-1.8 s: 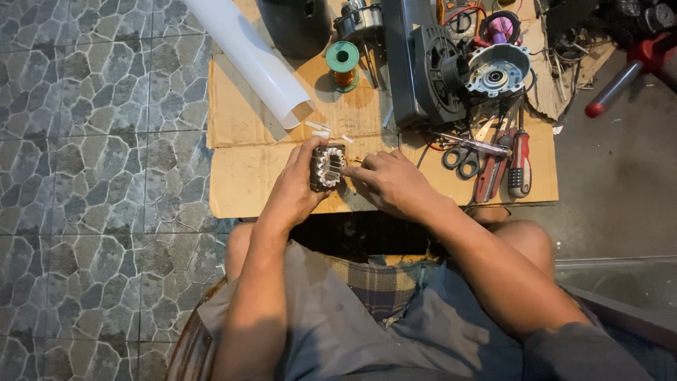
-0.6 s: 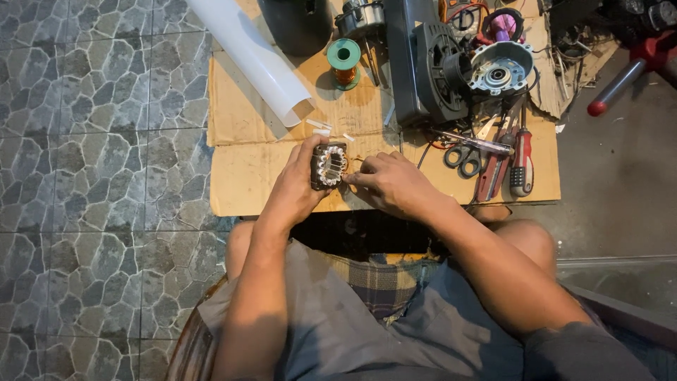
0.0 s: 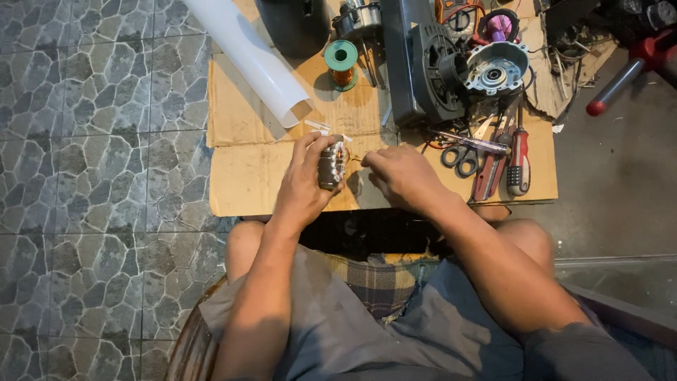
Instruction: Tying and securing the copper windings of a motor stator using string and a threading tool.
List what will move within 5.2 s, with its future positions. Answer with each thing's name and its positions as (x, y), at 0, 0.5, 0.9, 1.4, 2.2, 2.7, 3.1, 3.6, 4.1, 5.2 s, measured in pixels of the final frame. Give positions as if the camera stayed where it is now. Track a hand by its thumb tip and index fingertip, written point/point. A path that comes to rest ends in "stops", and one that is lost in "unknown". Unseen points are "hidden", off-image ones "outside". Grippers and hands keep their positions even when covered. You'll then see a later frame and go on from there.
motor stator with copper windings: (332, 166) (339, 166) (337, 168) (338, 178) stops
left hand: (344, 190)/(334, 138) (348, 195)/(339, 149) (351, 198)/(336, 155) (348, 207)/(334, 164) (340, 208)/(323, 157) (316, 185)/(320, 164) (327, 185)/(333, 178) (325, 187)/(328, 179) (326, 185)/(342, 148) (338, 175)/(341, 168)
right hand: (371, 178)/(370, 164) (372, 190)/(366, 186) (371, 186)/(367, 183) (366, 177)/(359, 174) (358, 178)/(360, 169) (361, 169)/(364, 162) (359, 171)/(364, 164) (364, 173)/(364, 170) (367, 173)/(366, 171) (359, 178)/(364, 176)

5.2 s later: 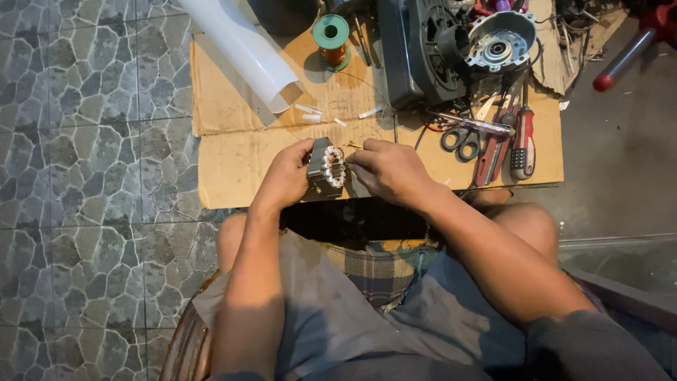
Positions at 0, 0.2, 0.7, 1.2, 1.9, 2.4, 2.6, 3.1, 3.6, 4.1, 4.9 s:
left hand: (329, 164)/(332, 158) (331, 163)/(335, 155) (329, 163)/(333, 155) (334, 163)/(335, 157) (332, 162)/(335, 157) (325, 163)/(338, 151) (332, 160)/(337, 149) (323, 172)/(326, 162) (332, 171)/(331, 172) stops
right hand: (352, 167)/(357, 165) (353, 169)/(355, 165) (349, 167)/(353, 163) (359, 172)/(351, 175) (349, 167)/(348, 159) (355, 168)/(352, 151) (352, 166)/(351, 145) (354, 162)/(354, 143) (351, 168)/(351, 151) (355, 167)/(350, 148) (375, 169)/(367, 165)

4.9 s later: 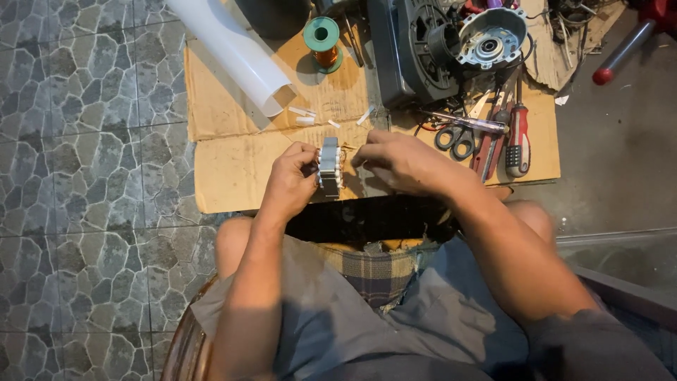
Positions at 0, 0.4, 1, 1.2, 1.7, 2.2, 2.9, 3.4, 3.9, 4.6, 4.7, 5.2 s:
wider white insulation strip: (305, 120) (305, 120) (305, 120) (305, 120) (305, 120) (305, 120) (305, 120) (305, 120) (300, 127) (300, 126) (312, 132) (386, 166)
left hand: (332, 171)/(326, 172) (322, 175)/(323, 174) (318, 175)/(318, 175) (321, 171)/(318, 165) (327, 172)/(332, 155) (318, 169)/(329, 146) (317, 173)/(331, 148) (318, 178)/(326, 155) (317, 174)/(320, 161) (317, 175)/(319, 162) (317, 175)/(320, 162) (313, 173)/(332, 149)
right hand: (370, 171)/(362, 167) (360, 177)/(358, 174) (354, 177)/(349, 176) (357, 175)/(350, 175) (355, 169)/(354, 164) (346, 164)/(333, 141) (359, 148)/(351, 141) (313, 128)/(314, 123) (311, 124)/(314, 119) (307, 133)/(303, 127) (304, 132)/(301, 123) (392, 172)/(392, 166)

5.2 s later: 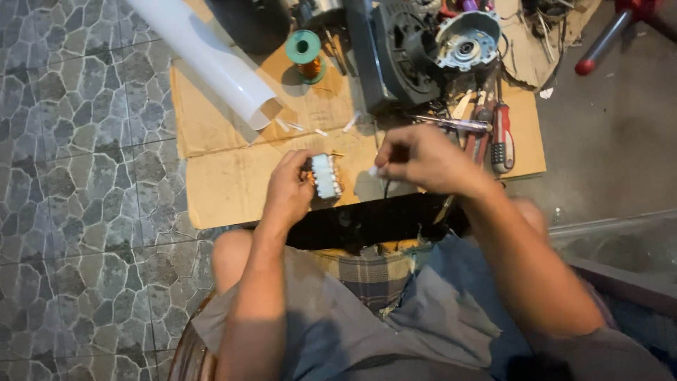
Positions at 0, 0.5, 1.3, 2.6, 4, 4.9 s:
motor stator with copper windings: (325, 177) (326, 174) (326, 173) (328, 174) (344, 171) (354, 168)
wider white insulation strip: (374, 170) (348, 169) hidden (347, 166) hidden hidden
left hand: (307, 181)/(323, 156) (310, 175)/(327, 152) (314, 174)/(327, 152) (316, 176)/(328, 154) (320, 167)/(337, 155) (323, 167)/(341, 148)
right hand: (383, 175)/(383, 169) (349, 170)/(351, 169) (350, 162)/(349, 162) (354, 165)/(359, 162) (357, 171)/(354, 167) (376, 174)/(383, 179)

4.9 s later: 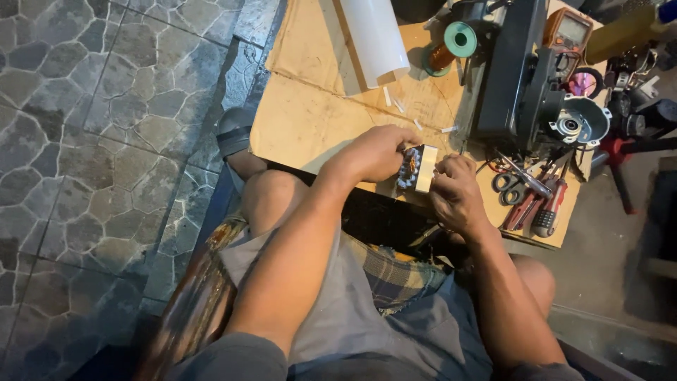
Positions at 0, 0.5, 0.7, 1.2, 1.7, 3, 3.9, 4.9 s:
left hand: (398, 153)/(419, 145) (436, 168)/(439, 146) (440, 171)/(440, 152) (442, 173)/(417, 156) (400, 161)/(415, 154) (392, 171)/(407, 178) (394, 176)/(407, 176) (396, 199)/(394, 179)

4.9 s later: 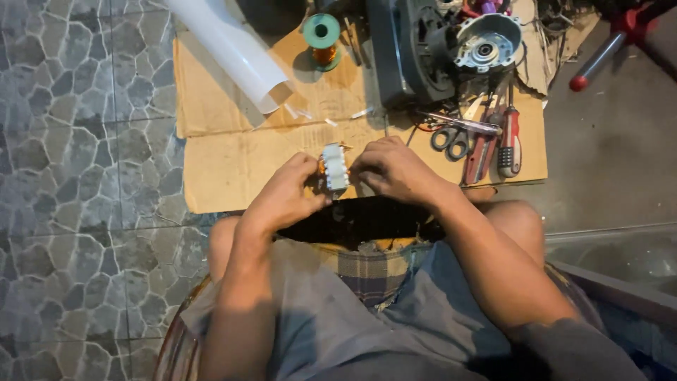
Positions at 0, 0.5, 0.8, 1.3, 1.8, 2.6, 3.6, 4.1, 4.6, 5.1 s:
narrow white insulation strip: (291, 111) (291, 111) (291, 111) (291, 111) (291, 111) hidden (343, 176) hidden hidden hidden
left hand: (327, 202)/(321, 184) (338, 206)/(329, 180) (342, 201)/(322, 191) (332, 195)/(311, 192) (328, 198)/(307, 192) (334, 184)/(314, 189) (329, 171)/(314, 193) stops
right hand: (362, 177)/(360, 176) (359, 185)/(360, 184) (355, 181)/(354, 180) (347, 184)/(350, 179) (330, 120)/(323, 118) (323, 93)/(321, 76) (353, 178)/(348, 178) (353, 176)/(350, 178) (351, 179)/(341, 181) (348, 173)/(344, 176)

